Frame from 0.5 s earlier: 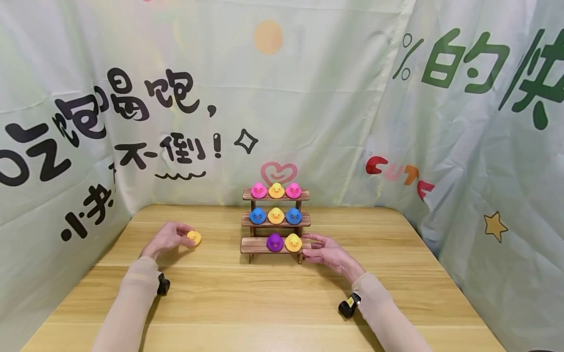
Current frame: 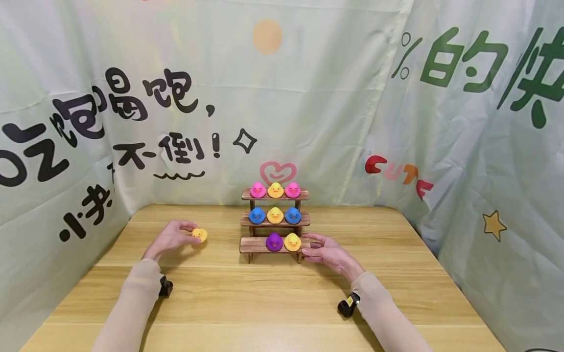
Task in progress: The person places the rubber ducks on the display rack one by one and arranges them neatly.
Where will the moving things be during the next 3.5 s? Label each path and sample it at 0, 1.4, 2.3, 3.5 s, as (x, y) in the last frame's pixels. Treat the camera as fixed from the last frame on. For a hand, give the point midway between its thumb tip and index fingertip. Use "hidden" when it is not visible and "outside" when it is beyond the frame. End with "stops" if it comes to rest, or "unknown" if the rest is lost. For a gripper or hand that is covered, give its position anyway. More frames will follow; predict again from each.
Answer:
yellow rubber duck: (200, 235) (233, 235) (254, 241) (256, 242)
left hand: (203, 235) (238, 238) (260, 244) (262, 245)

